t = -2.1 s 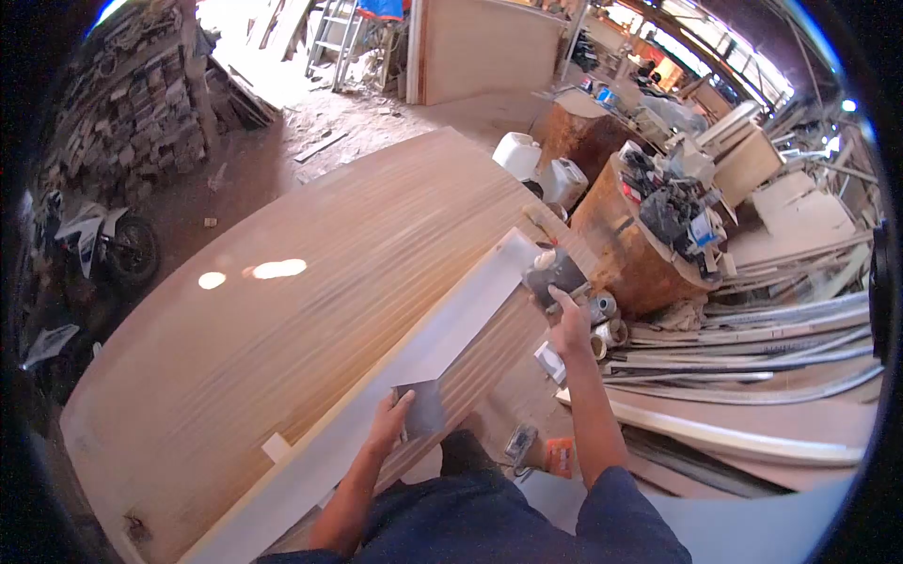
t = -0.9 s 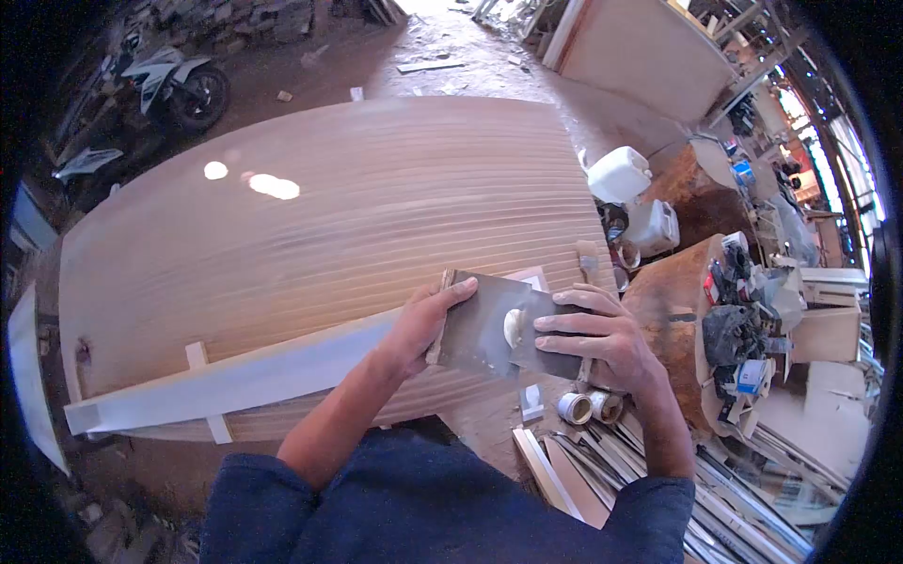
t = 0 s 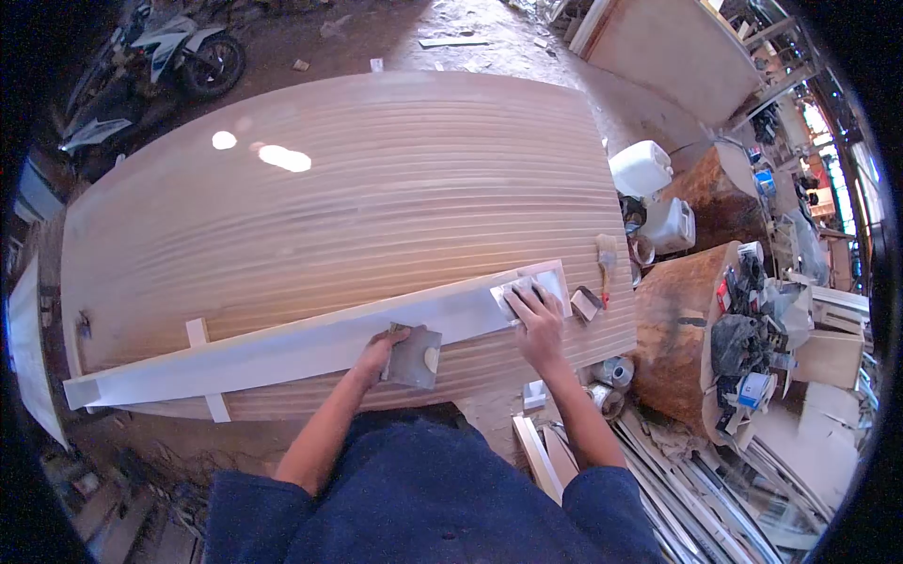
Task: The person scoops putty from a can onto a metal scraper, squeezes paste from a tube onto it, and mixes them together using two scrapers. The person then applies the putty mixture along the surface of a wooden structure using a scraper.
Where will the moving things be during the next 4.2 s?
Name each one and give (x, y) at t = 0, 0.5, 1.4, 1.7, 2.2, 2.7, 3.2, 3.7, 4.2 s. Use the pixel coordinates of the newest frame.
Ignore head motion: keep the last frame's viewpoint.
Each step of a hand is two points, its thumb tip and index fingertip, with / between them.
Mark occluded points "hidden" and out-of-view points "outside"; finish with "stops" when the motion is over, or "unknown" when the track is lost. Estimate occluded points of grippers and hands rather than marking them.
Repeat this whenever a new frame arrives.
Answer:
wide metal scraper with putty blob: (413, 357) (411, 355) (412, 355) (412, 356) (415, 355) (430, 351) (467, 363) (475, 383) (474, 390)
small dark metal scraper: (521, 298) (535, 292) (564, 289) (573, 292) (517, 320) (552, 269) (475, 237) (450, 279) (303, 365)
left hand: (407, 332)/(418, 329) (405, 330)/(415, 331) (406, 329)/(414, 331) (404, 330)/(411, 332) (407, 331)/(415, 333) (411, 339)/(412, 333) (439, 366)/(444, 356) (453, 393)/(455, 376) (452, 401)/(459, 386)
right hand: (524, 315)/(512, 290) (540, 305)/(529, 279) (573, 299)/(564, 275) (582, 300)/(576, 278) (527, 337)/(513, 315) (566, 278)/(545, 266) (481, 240)/(472, 242) (458, 284)/(443, 282) (311, 344)/(291, 371)

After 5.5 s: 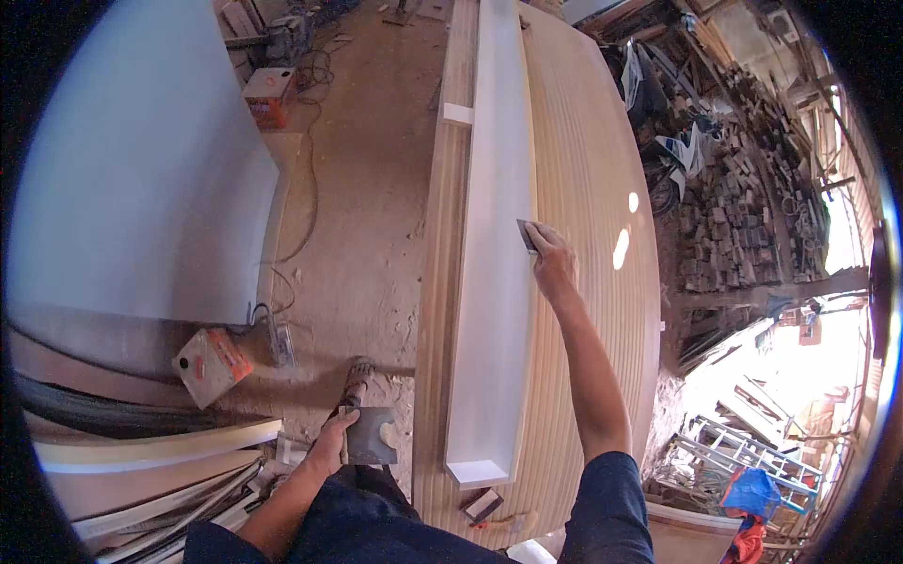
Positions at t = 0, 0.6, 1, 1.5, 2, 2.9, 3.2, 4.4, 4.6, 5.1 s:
wide metal scraper with putty blob: (371, 436) (363, 452) (364, 462) (364, 481) (366, 488) (379, 511) (383, 518) (488, 532) (496, 515) (445, 406)
small dark metal scraper: (529, 235) (528, 265) (527, 293) (524, 330) (522, 368) (516, 444) (513, 462) (516, 553) (525, 516) (527, 465)
left hand: (359, 404)/(369, 410) (350, 428)/(365, 431) (350, 439)/(362, 443) (355, 460)/(366, 462) (355, 469)/(365, 471) (371, 493)/(383, 493) (376, 501)/(388, 500) (494, 523)/(499, 516) (503, 507)/(510, 493) (455, 387)/(451, 390)
right hand: (545, 248)/(530, 226) (540, 279)/(528, 255) (542, 306)/(528, 282) (537, 341)/(526, 320) (535, 381)/(525, 359) (523, 454)/(517, 435) (520, 472)/(515, 454) (505, 558)/(519, 553) (513, 528)/(527, 511) (521, 482)/(532, 461)

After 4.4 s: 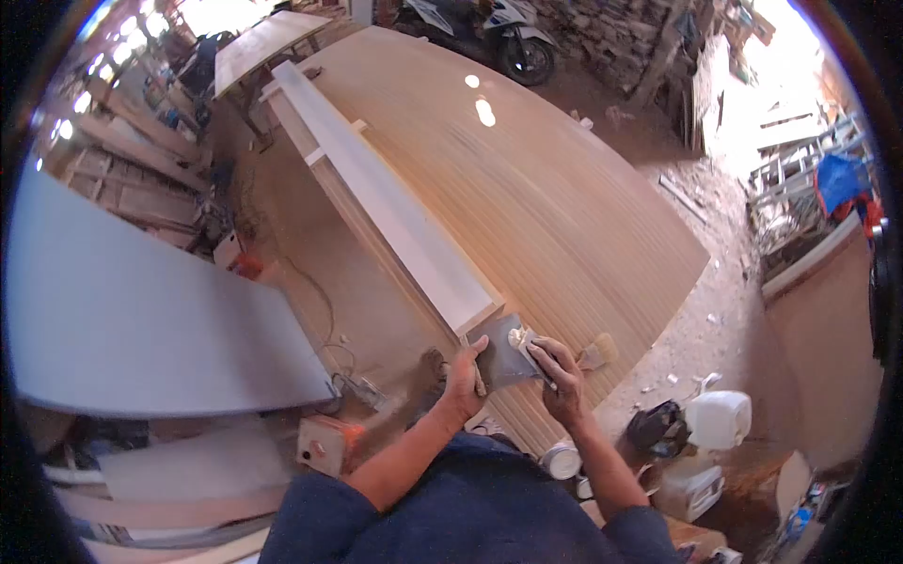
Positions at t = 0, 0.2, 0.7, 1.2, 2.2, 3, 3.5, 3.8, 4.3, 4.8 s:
wide metal scraper with putty blob: (499, 354) (463, 321) (416, 295) (423, 300) (392, 280) (382, 257) (377, 258) (377, 253) (378, 259) (359, 228)
small dark metal scraper: (535, 354) (544, 326) (504, 284) (426, 192) (433, 291) (453, 326) (488, 315) (470, 288) (426, 242) (374, 237)
left hand: (486, 337)/(501, 334) (448, 305)/(467, 299) (408, 277)/(418, 286) (414, 286)/(425, 295) (374, 264)/(397, 261) (385, 240)/(398, 247) (385, 242)/(391, 250) (385, 239)/(389, 249) (387, 245)/(391, 254) (362, 211)/(371, 220)
right hand: (539, 370)/(530, 348) (546, 346)/(539, 320) (515, 302)/(500, 276) (431, 203)/(420, 187) (445, 294)/(440, 297) (440, 331)/(444, 339) (477, 318)/(486, 323) (458, 291)/(468, 293) (418, 243)/(430, 242) (374, 236)/(383, 223)

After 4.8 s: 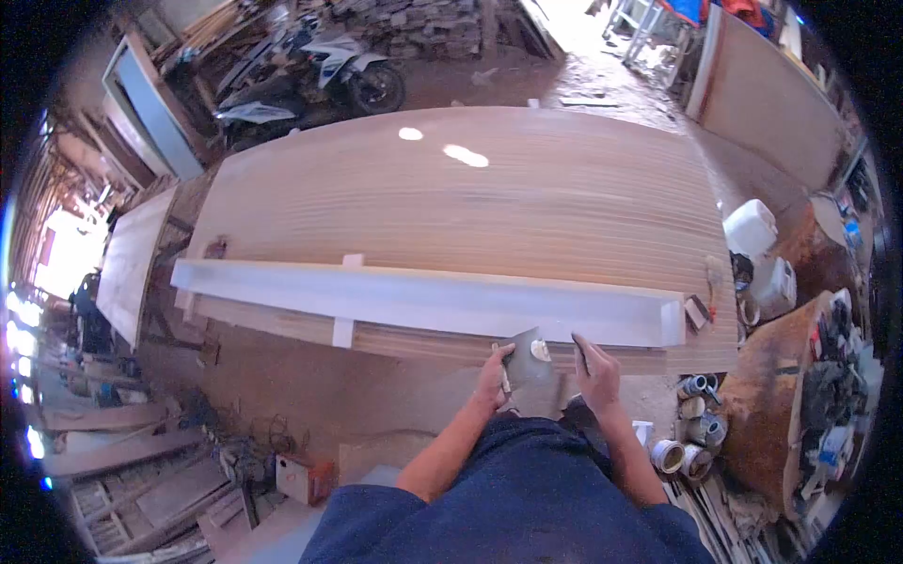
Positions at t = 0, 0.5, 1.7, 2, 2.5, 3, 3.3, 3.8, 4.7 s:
wide metal scraper with putty blob: (525, 361) (549, 322) (662, 350) (682, 352) (614, 360) (605, 360) stops
small dark metal scraper: (581, 354) (618, 360) (729, 365) (740, 354) (714, 318) (695, 315) (689, 314) (684, 341) (692, 317)
left hand: (513, 344)/(525, 344) (538, 314)/(555, 310) (656, 332)/(660, 336) (678, 335)/(679, 336) (607, 350)/(609, 349) (601, 347)/(602, 347) stops
right hand: (578, 354)/(575, 336) (624, 374)/(628, 363) (732, 379)/(729, 365) (743, 375)/(736, 369) (718, 327)/(718, 314) (694, 320)/(695, 302) (690, 326)/(691, 304) (692, 358)/(689, 332) (690, 329)/(687, 310)

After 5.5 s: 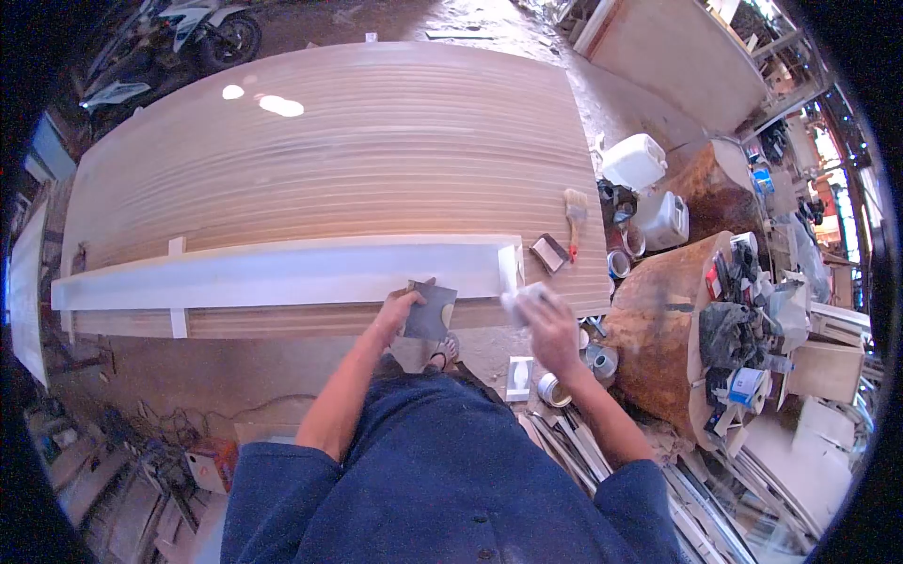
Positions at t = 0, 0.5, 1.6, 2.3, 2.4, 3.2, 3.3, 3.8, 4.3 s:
small dark metal scraper: (525, 303) (546, 263) (539, 263) (525, 264) (520, 267) (526, 260) (526, 260) (523, 271) (524, 284)
right hand: (533, 324)/(521, 307) (555, 276)/(546, 253) (543, 281)/(535, 257) (528, 279)/(520, 259) (522, 284)/(513, 265) (532, 273)/(522, 252) (531, 273)/(521, 251) (531, 285)/(520, 264) (534, 300)/(520, 278)

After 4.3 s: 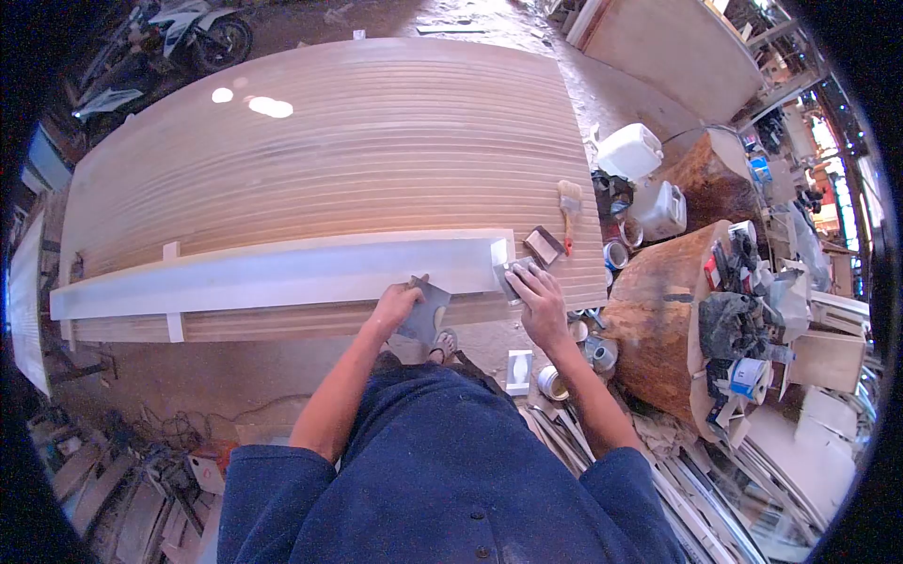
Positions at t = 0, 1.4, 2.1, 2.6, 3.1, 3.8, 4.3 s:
wide metal scraper with putty blob: (425, 312) (428, 315) (427, 313) (427, 315) (425, 313) (447, 318) (436, 308)
small dark metal scraper: (516, 278) (514, 256) (522, 243) (515, 257) (513, 279) (507, 343) (541, 266)
left hand: (420, 294)/(421, 302) (423, 298)/(420, 301) (422, 298)/(419, 302) (422, 298)/(419, 302) (422, 299)/(419, 301) (432, 302)/(440, 306) (424, 293)/(431, 294)
right hand: (527, 294)/(512, 272) (525, 269)/(513, 250) (527, 256)/(514, 231) (521, 269)/(508, 247) (525, 293)/(509, 270) (508, 360)/(504, 337) (548, 284)/(539, 258)

